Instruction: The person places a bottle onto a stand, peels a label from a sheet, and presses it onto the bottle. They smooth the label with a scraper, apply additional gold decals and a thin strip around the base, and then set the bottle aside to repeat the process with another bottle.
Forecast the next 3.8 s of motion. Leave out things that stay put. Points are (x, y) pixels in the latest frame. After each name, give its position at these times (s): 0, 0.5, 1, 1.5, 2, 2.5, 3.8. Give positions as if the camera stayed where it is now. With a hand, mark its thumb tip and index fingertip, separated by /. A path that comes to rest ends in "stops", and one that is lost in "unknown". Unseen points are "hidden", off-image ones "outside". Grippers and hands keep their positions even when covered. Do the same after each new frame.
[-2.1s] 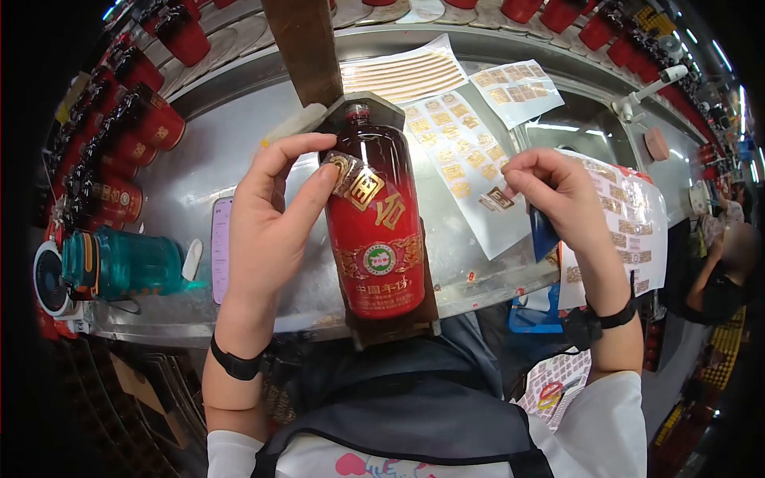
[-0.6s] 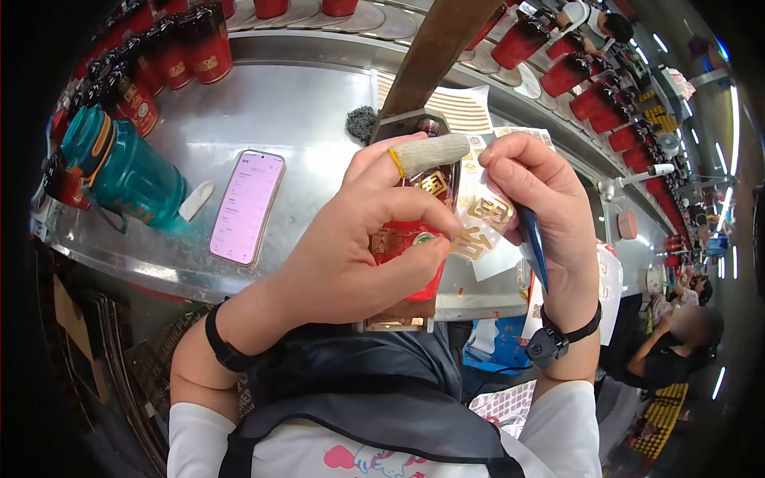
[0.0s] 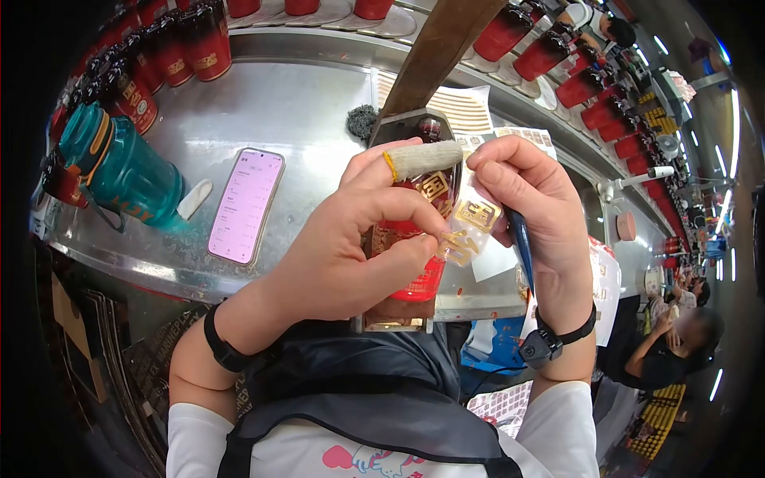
gold character decal: (433, 186) (433, 186) (435, 187) (442, 196) (450, 197) hidden hidden
gold character decal: (475, 216) (465, 221) (310, 221) (320, 233) (353, 220) (344, 199) (403, 179)
blue plastic scraper: (521, 247) (513, 249) (485, 257) (477, 246) (495, 274) hidden hidden
left hand: (417, 249)/(440, 238) (423, 254)/(430, 245) (291, 225)/(309, 224) (299, 229)/(309, 233) (330, 219)/(347, 221) (321, 196)/(337, 195) (380, 182)/(398, 187)
right hand: (491, 167)/(473, 162) (485, 171)/(462, 159) (447, 198)/(452, 158) (448, 186)/(446, 173) (473, 216)/(470, 182) (614, 300)/(615, 295) outside

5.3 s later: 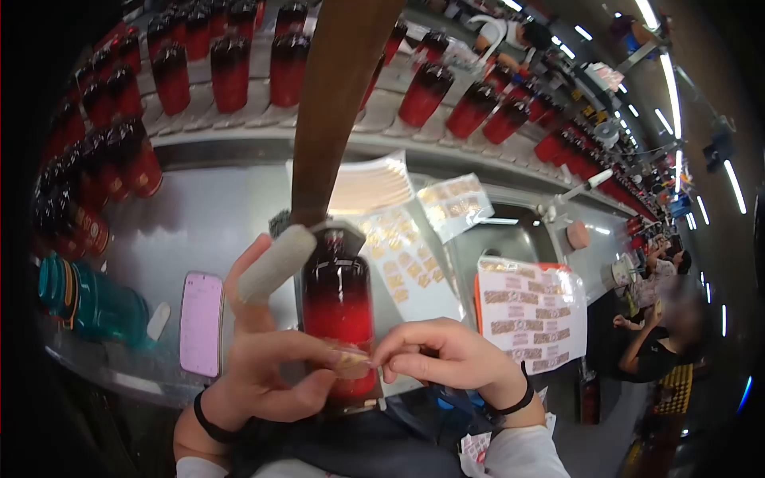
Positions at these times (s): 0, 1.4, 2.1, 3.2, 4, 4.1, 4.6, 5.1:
red and black liquor bottle: (338, 317) (331, 314) (327, 311) (317, 305) (314, 301) (315, 302) (313, 300) (315, 295)
gold character decal: (350, 358) (345, 298) (340, 296) (331, 288) (325, 285) stops
blue plastic scraper: hidden (378, 351) (374, 322) (360, 304) (355, 310) (358, 310) (356, 304) (361, 304)
left hand: (319, 366)/(338, 356) (339, 328)/(302, 249) (337, 320)/(300, 242) (323, 314)/(288, 237) (315, 312)/(281, 232) (317, 312)/(283, 232) (318, 308)/(283, 230) (317, 300)/(286, 228)
right hand: (396, 362)/(383, 369) (346, 305)/(351, 264) (334, 279)/(331, 258) (320, 255)/(322, 234) (311, 264)/(319, 227) (313, 263)/(320, 227) (313, 253)/(318, 224) (317, 254)/(322, 225)

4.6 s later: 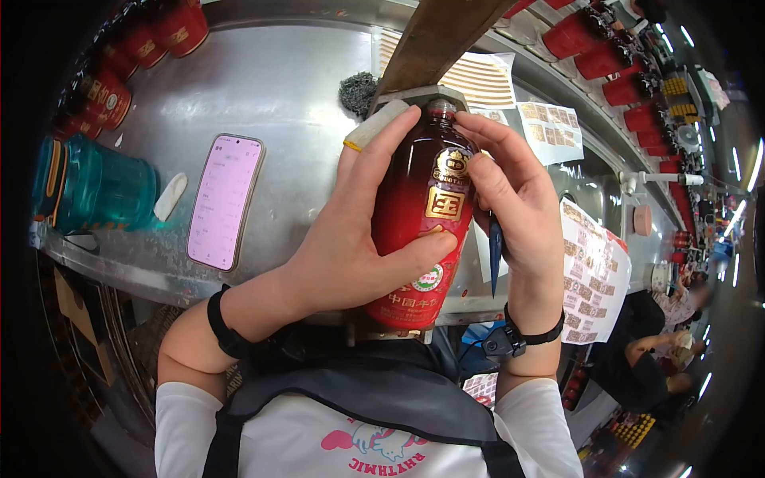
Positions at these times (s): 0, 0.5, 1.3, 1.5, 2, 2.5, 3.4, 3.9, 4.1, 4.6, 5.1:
red and black liquor bottle: (422, 221) (430, 213) (417, 205) (414, 208) (417, 207) (416, 203) stops
gold character decal: (445, 203) (443, 203) (436, 194) (439, 191) (436, 187) (433, 184) (433, 181) (433, 181) (433, 182) (431, 187) (431, 188)
blue plastic scraper: (495, 253) (499, 252) (501, 265) (479, 294) (475, 296) (476, 294) (476, 273) (482, 267) (489, 254) (482, 246) (480, 240)
left hand: (438, 243)/(412, 113) (439, 230)/(415, 111) (390, 156)/(399, 104) (416, 191)/(400, 101) (424, 211)/(401, 105) (423, 202)/(401, 103) (427, 171)/(405, 107) (420, 156)/(407, 104) (420, 134)/(422, 100) (428, 134)/(427, 106) (433, 142)/(430, 108)
right hand: (458, 163)/(459, 118) (460, 166)/(462, 120) (473, 185)/(473, 142) (448, 225)/(472, 152) (440, 227)/(470, 150) (444, 218)/(468, 151) (444, 188)/(464, 131) (457, 176)/(464, 129) (463, 161)/(465, 122) (450, 151)/(448, 124) (445, 145)/(445, 117)

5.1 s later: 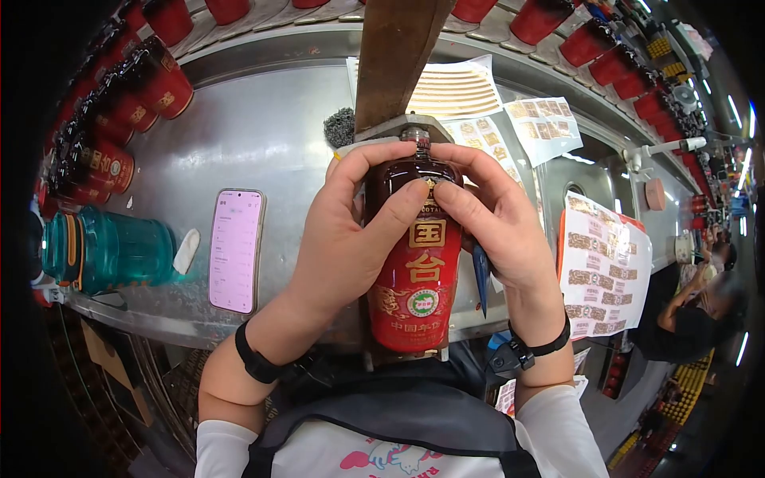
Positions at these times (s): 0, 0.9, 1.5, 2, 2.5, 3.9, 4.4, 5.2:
blue plastic scraper: (480, 275) (484, 279) (488, 289) (488, 315) (483, 320) (524, 185) (459, 187) (465, 274)
left hand: (420, 192)/(413, 152) (401, 179)/(405, 149) (401, 194)/(410, 150) (404, 231)/(386, 156) (414, 255)/(379, 153) (420, 269)/(373, 154) (419, 271)/(373, 153) (409, 342)/(373, 157)
right hand: (433, 191)/(431, 155) (437, 193)/(434, 158) (442, 218)/(443, 162) (446, 244)/(457, 172) (435, 256)/(456, 174) (537, 165)/(520, 136) (454, 176)/(448, 138) (469, 293)/(445, 261)

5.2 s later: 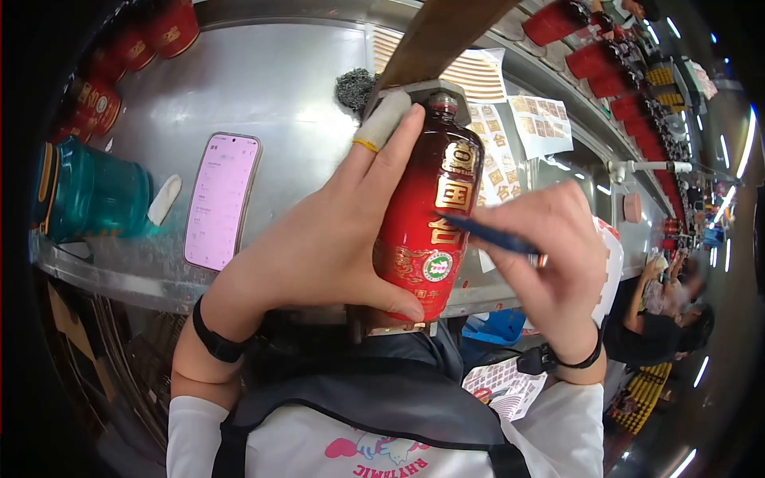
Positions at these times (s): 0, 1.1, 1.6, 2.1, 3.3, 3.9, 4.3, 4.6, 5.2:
blue plastic scraper: (490, 235) (468, 250) (459, 252) (502, 180) (522, 162) (522, 168) (537, 205) (432, 341) (496, 187)
left hand: (415, 308)/(412, 107) (415, 304)/(410, 109) (414, 309)/(407, 111) (419, 312)/(410, 105) (421, 310)/(420, 110) (436, 254)/(426, 110) (367, 130)/(378, 115) (358, 135)/(364, 122) (335, 136)/(365, 106)
right hand: (488, 257)/(476, 218) (486, 281)/(466, 242) (489, 278)/(472, 234) (494, 212)/(488, 182) (500, 198)/(502, 175) (505, 180)/(513, 161) (518, 216)/(530, 190) (449, 329)/(438, 311) (477, 213)/(481, 185)

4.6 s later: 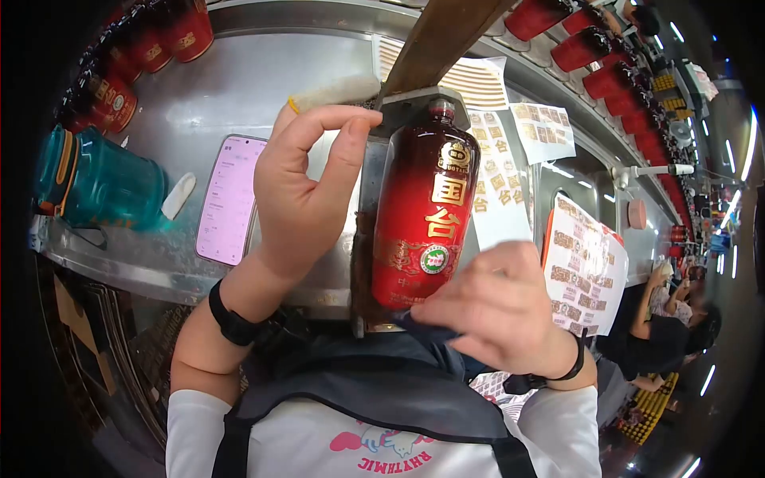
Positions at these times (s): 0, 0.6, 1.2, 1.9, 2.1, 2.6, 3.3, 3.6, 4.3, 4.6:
blue plastic scraper: (428, 327) (488, 182) (545, 138) (544, 126) (529, 111) (506, 91) (541, 85) (541, 143) (490, 379) (497, 346)
thin gold strip: hidden hidden hidden hidden hidden hidden (523, 35) (527, 303) (442, 382) (432, 336)
left hand: (361, 135)/(367, 123) (340, 134)/(367, 107) (363, 169)/(399, 156) (438, 214)/(437, 133) (443, 226)/(439, 138) (445, 256)/(448, 164) (419, 216)/(431, 149) (470, 340)/(513, 280) (433, 373)/(450, 364) (402, 338)/(406, 328)
right hand: (445, 317)/(433, 297) (471, 205)/(474, 180) (535, 129)/(540, 127) (528, 85)/(523, 108) (517, 81)/(517, 92) (491, 69)/(499, 75) (529, 37)/(532, 41) (558, 325)/(566, 309) (444, 379)/(439, 370) (452, 353)/(450, 343)

